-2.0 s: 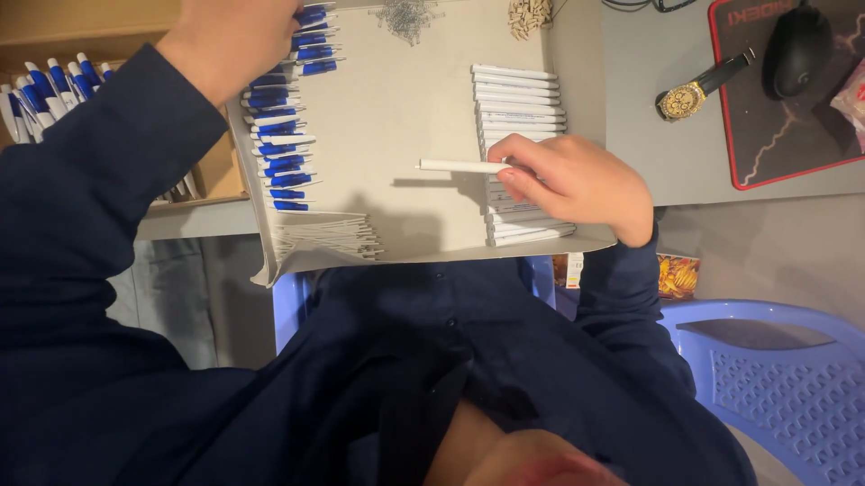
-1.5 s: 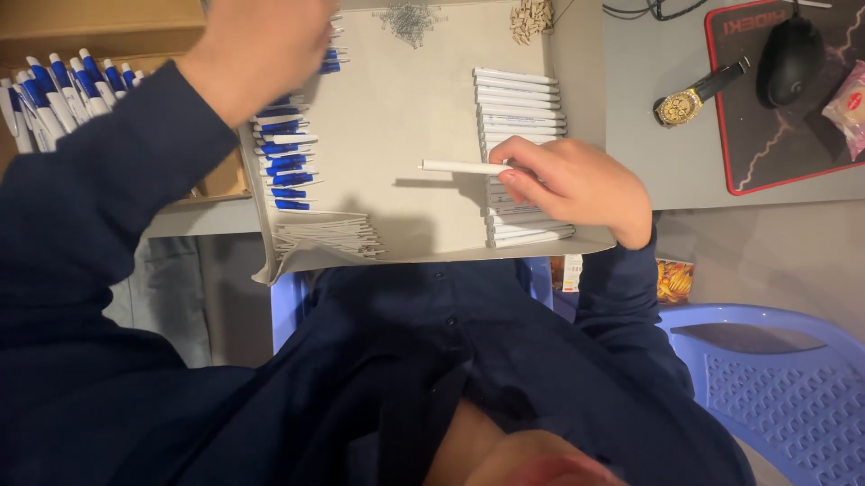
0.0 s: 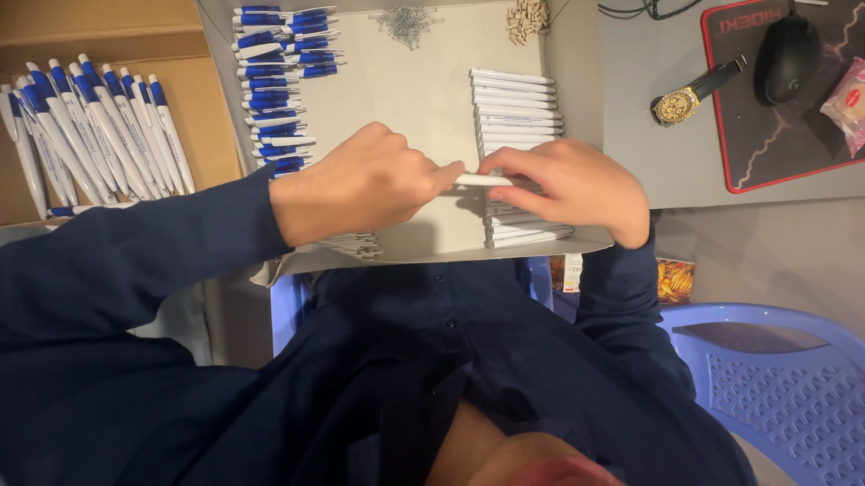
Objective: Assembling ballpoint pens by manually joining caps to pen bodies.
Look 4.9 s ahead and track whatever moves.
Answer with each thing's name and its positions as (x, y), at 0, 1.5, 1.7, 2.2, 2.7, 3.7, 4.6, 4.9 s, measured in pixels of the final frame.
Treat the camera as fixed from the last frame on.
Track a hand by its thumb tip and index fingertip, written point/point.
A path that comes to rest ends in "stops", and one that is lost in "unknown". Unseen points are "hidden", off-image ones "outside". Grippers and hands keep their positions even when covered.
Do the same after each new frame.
white pen barrel: (492, 181) (508, 174) (510, 175) stops
thin white ink refill: hidden (444, 174) (433, 173) (403, 169) (347, 183) hidden hidden hidden
left hand: (414, 172)/(455, 169) (379, 169)/(416, 152) (371, 169)/(400, 156) (348, 164)/(363, 157) (275, 159)/(290, 176) (340, 186)/(338, 190) (459, 190)/(471, 186) (458, 191)/(469, 198)
right hand: (494, 189)/(491, 178) (520, 172)/(466, 167) (509, 175)/(469, 167) (507, 177)/(474, 165) (499, 181)/(477, 168) (503, 176)/(473, 164) (497, 190)/(482, 182) (493, 188)/(476, 182)

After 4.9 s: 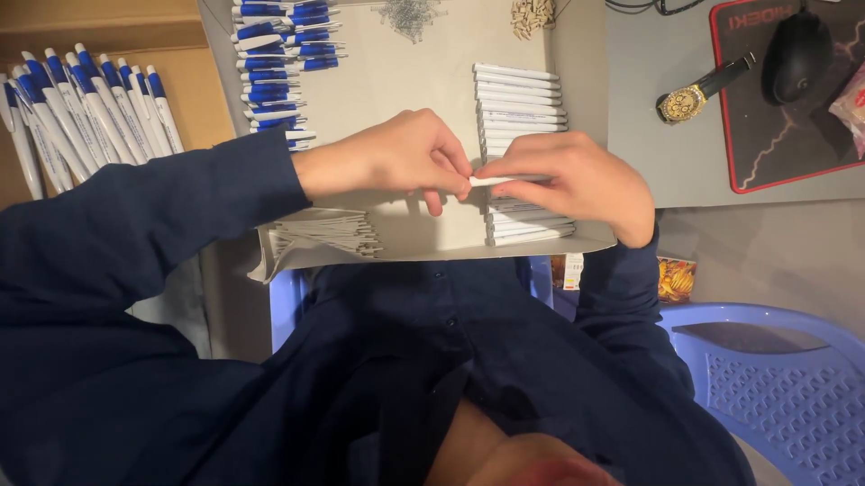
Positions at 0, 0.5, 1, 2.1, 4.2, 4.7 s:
left hand: (457, 188)/(469, 196) (453, 181)/(457, 192) (450, 184)/(455, 192) (451, 188)/(455, 195) (126, 6)/(110, 13) (145, 132)/(105, 130)
right hand: (493, 186)/(477, 180) (495, 182)/(471, 179) (494, 182)/(469, 179) (494, 184)/(471, 182) (508, 164)/(493, 154) (511, 188)/(506, 186)

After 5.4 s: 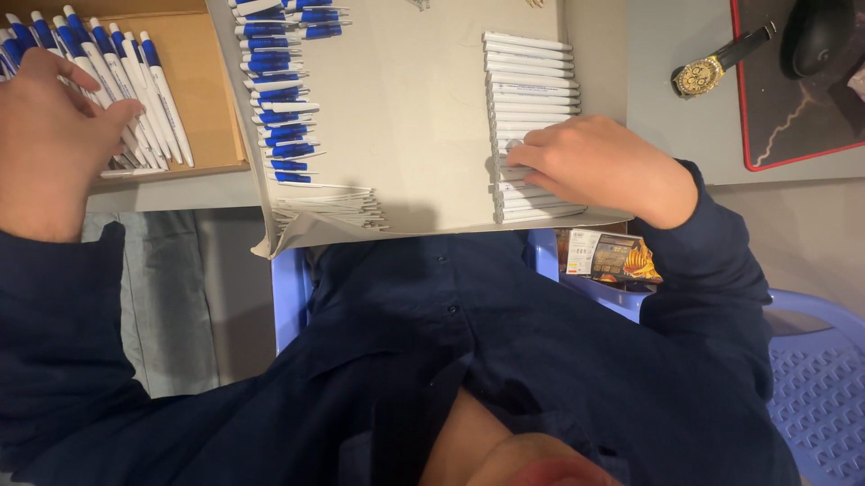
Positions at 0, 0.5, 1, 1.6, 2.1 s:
left hand: (135, 106)/(88, 94) (136, 105)/(89, 92) (137, 105)/(93, 95) (177, 81)/(135, 78) (175, 86)/(166, 104)
right hand: (528, 177)/(526, 168) (519, 191)/(500, 174) (528, 183)/(493, 182) (535, 199)/(505, 203) (534, 201)/(501, 205)

